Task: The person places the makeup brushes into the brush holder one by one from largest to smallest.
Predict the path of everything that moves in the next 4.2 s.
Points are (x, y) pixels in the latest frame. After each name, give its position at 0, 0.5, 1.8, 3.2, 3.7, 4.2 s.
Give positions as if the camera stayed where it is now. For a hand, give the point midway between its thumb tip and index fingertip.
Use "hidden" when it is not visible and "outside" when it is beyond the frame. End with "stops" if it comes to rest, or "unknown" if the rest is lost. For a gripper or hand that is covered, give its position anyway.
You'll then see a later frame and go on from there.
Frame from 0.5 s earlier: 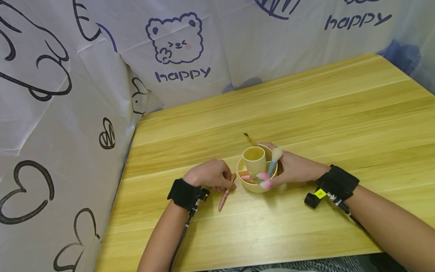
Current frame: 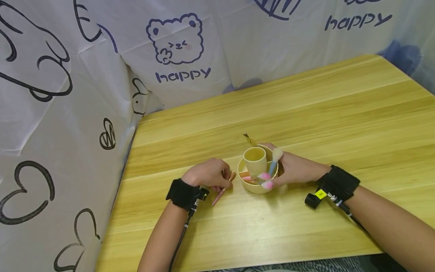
small pink makeup brush with orange bristles: (224, 190) (222, 171) (237, 157) (242, 178) stops
left hand: (226, 183) (223, 171) (234, 154) (234, 160) (234, 159) unknown

